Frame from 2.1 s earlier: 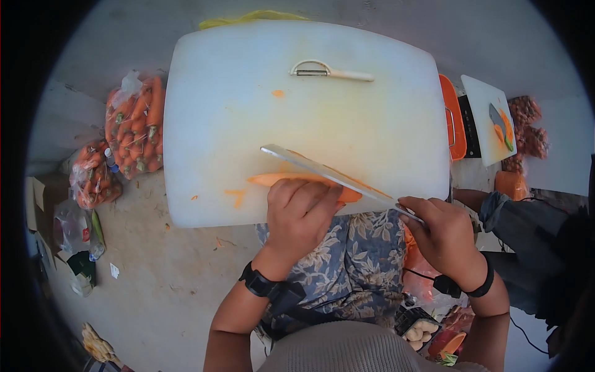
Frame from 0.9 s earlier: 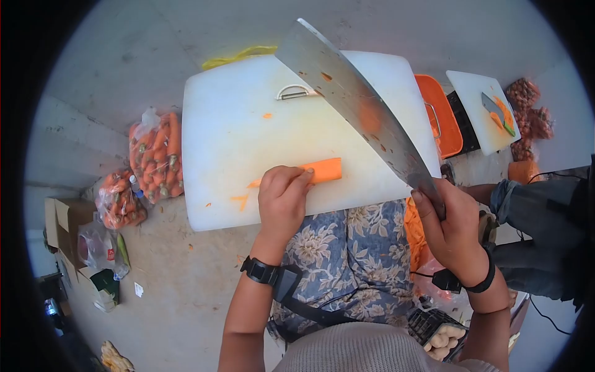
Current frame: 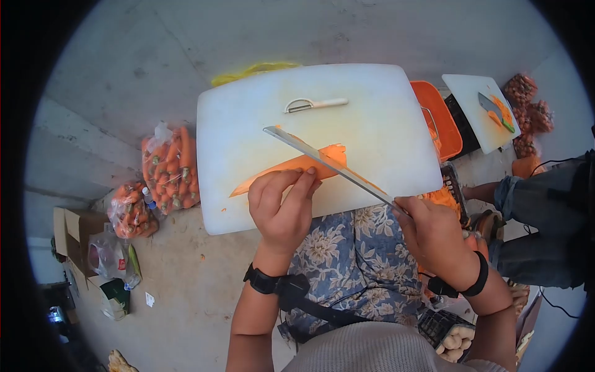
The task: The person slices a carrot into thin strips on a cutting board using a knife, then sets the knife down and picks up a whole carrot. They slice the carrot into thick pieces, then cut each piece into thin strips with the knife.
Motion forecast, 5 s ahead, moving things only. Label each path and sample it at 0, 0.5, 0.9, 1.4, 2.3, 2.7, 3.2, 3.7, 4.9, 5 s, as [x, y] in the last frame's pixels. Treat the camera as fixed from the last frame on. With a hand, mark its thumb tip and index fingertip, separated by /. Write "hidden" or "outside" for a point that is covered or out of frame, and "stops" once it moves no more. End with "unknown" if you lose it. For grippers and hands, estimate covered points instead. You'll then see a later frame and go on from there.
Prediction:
steel cleaver: [333, 166] [339, 181] [398, 149] [408, 142] [402, 133] [403, 131] [400, 133] [386, 144] [357, 169] [333, 198]
peeled carrot: [293, 168] [310, 194] [311, 195] [319, 190] [319, 190] [319, 190] [317, 195] [315, 193] [323, 183] [321, 183]
carrot end piece: hidden [322, 109] [322, 109] [322, 109] [406, 175] hidden hidden hidden hidden hidden
left hand: [310, 179]/[308, 170] [318, 202]/[313, 189] [306, 204]/[309, 183] [307, 135]/[308, 117] [406, 185]/[394, 159] [435, 250]/[436, 220] [312, 201]/[305, 189] [315, 210]/[312, 195] [325, 208]/[333, 196] [327, 211]/[332, 199]
right hand: [397, 217]/[403, 211] [384, 215]/[392, 214] [422, 188]/[430, 190] [430, 181]/[436, 183] [425, 173]/[430, 175] [421, 170]/[430, 173] [421, 175]/[427, 176] [415, 181]/[423, 183] [413, 203]/[410, 188] [406, 212]/[398, 196]

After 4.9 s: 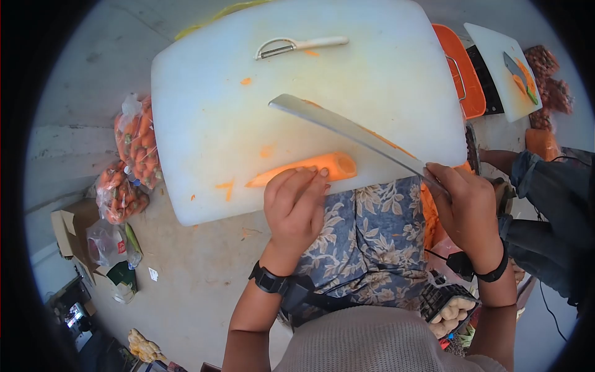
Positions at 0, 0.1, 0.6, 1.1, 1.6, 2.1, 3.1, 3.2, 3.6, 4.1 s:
steel cleaver: [358, 135] [324, 179] [357, 192] [342, 190] [312, 175] [346, 196] [287, 152] [269, 147] [298, 168] [317, 180]
peeled carrot: [305, 169] [303, 168] [292, 160] [306, 152] [304, 156] [301, 159] [304, 173] [302, 175] [257, 182] [300, 160]
left hand: [314, 188]/[324, 175] [317, 191]/[323, 178] [318, 193]/[321, 180] [318, 193]/[322, 180] [314, 187]/[321, 178] [317, 195]/[324, 185] [322, 179]/[325, 172] [320, 177]/[322, 168] [319, 179]/[322, 166] [310, 187]/[317, 174]
right hand: [433, 190]/[432, 170] [422, 204]/[416, 182] [441, 226]/[437, 193] [438, 210]/[431, 189] [414, 202]/[408, 193] [448, 223]/[438, 199] [367, 178]/[373, 171] [346, 168]/[359, 163] [400, 200]/[401, 193] [423, 211]/[420, 202]

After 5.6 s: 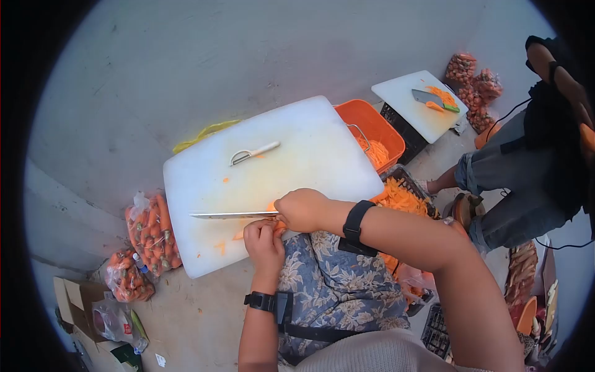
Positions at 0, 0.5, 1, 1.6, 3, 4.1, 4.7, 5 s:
steel cleaver: [238, 215] [279, 201] [282, 199] [280, 199] [304, 207] [303, 236] [296, 235] [292, 237]
left hand: [280, 229]/[275, 223] [278, 234]/[273, 225] [275, 231]/[272, 222] [274, 232]/[271, 223] [279, 229]/[275, 225] [282, 245]/[281, 235] stops
right hand: [287, 223]/[288, 216] [322, 213]/[327, 206] [325, 213]/[327, 204] [314, 204]/[312, 191] [340, 214]/[347, 210] [359, 246]/[341, 217] [348, 231]/[338, 214] [344, 222]/[338, 212]

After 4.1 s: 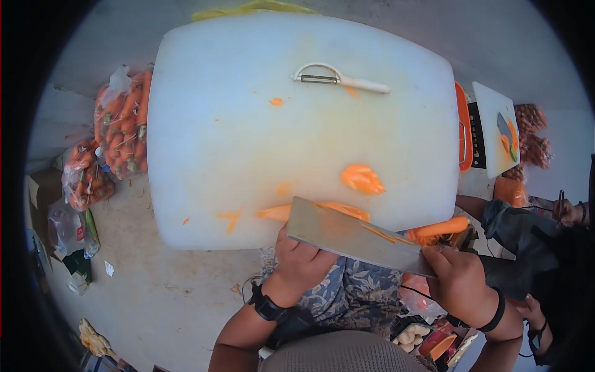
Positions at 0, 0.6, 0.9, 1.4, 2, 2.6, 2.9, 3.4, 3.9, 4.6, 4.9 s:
steel cleaver: [358, 238] [352, 235] [349, 239] [343, 242] [312, 233] [315, 206] [311, 202] [287, 202] [297, 224] [330, 233] [329, 230]
peeled carrot: [314, 210] [315, 210] [319, 210] [323, 210] [337, 211] [284, 216] [288, 215] [278, 217] [325, 205] [328, 206] [330, 206]
left hand: [330, 244]/[339, 235] [332, 243]/[342, 233] [331, 242]/[341, 230] [332, 245]/[341, 236] [335, 249]/[342, 234] [332, 226]/[342, 223] [333, 225]/[341, 223] [331, 229]/[340, 225] [330, 231]/[338, 225] [331, 238]/[338, 231] [330, 241]/[340, 233]
right hand: [420, 290]/[428, 257] [427, 278]/[431, 256] [431, 270]/[434, 258] [437, 266]/[432, 251] [409, 253]/[409, 245] [396, 237]/[395, 230] [398, 237]/[394, 229] [374, 235]/[373, 227] [399, 253]/[401, 246] [420, 266]/[424, 258] [419, 263]/[425, 258]

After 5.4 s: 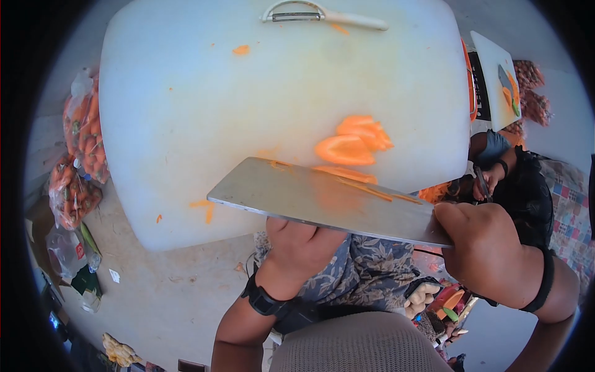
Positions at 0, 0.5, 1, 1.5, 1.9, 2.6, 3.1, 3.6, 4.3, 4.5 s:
steel cleaver: [327, 201] [273, 180] [305, 205] [319, 210] [336, 211] [331, 210] [307, 199] [298, 180] [306, 171] [304, 173]
peeled carrot: [330, 172] [328, 171] [326, 170] [319, 171] [321, 171] [330, 172] [335, 172] [260, 200] [266, 201] [264, 196]
left hand: [338, 213]/[349, 205] [334, 202]/[342, 199] [332, 207]/[336, 192] [329, 209]/[330, 197] [336, 216]/[338, 199] [347, 226]/[342, 201] [334, 217]/[346, 209] [333, 196]/[345, 194] [341, 196]/[342, 196] [336, 196]/[338, 196]
right hand: [442, 237]/[448, 230] [399, 202]/[388, 187] [418, 236]/[428, 231] [438, 245]/[439, 232] [451, 247]/[447, 227] [452, 255]/[447, 231] [427, 234]/[431, 227] [407, 203]/[405, 193] [405, 206]/[399, 190] [407, 206]/[399, 190]

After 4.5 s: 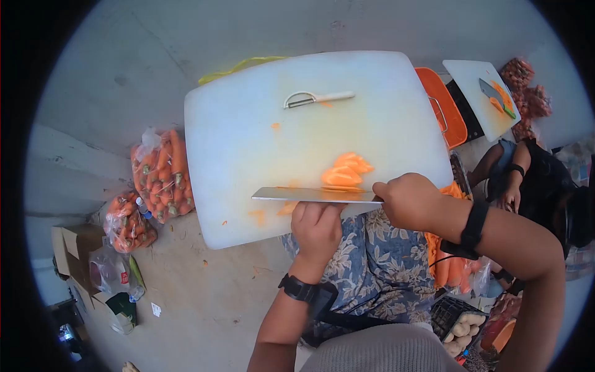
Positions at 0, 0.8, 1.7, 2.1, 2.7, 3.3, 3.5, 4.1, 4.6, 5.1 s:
steel cleaver: [318, 195] [303, 193] [331, 213] [344, 214] [348, 211] [336, 217] [323, 217] [320, 203] [313, 194] [311, 198]
peeled carrot: [293, 207] [312, 203] [326, 195] [327, 195] [333, 194] [334, 194] [335, 195] [290, 211] [289, 203] [283, 208]
left hand: [339, 206]/[338, 204] [346, 205]/[344, 203] [330, 219]/[334, 210] [332, 223]/[336, 211] [336, 223]/[339, 211] [337, 224]/[342, 213] [334, 222]/[340, 214] [332, 213]/[337, 205] [333, 204]/[333, 205] [327, 206]/[331, 201]
right hand: [393, 208]/[385, 199] [370, 196]/[366, 190] [411, 227]/[410, 220] [422, 226]/[420, 216] [416, 223]/[416, 211] [411, 220]/[412, 208] [396, 216]/[400, 207] [393, 207]/[388, 198] [392, 208]/[385, 200] [386, 206]/[381, 197]

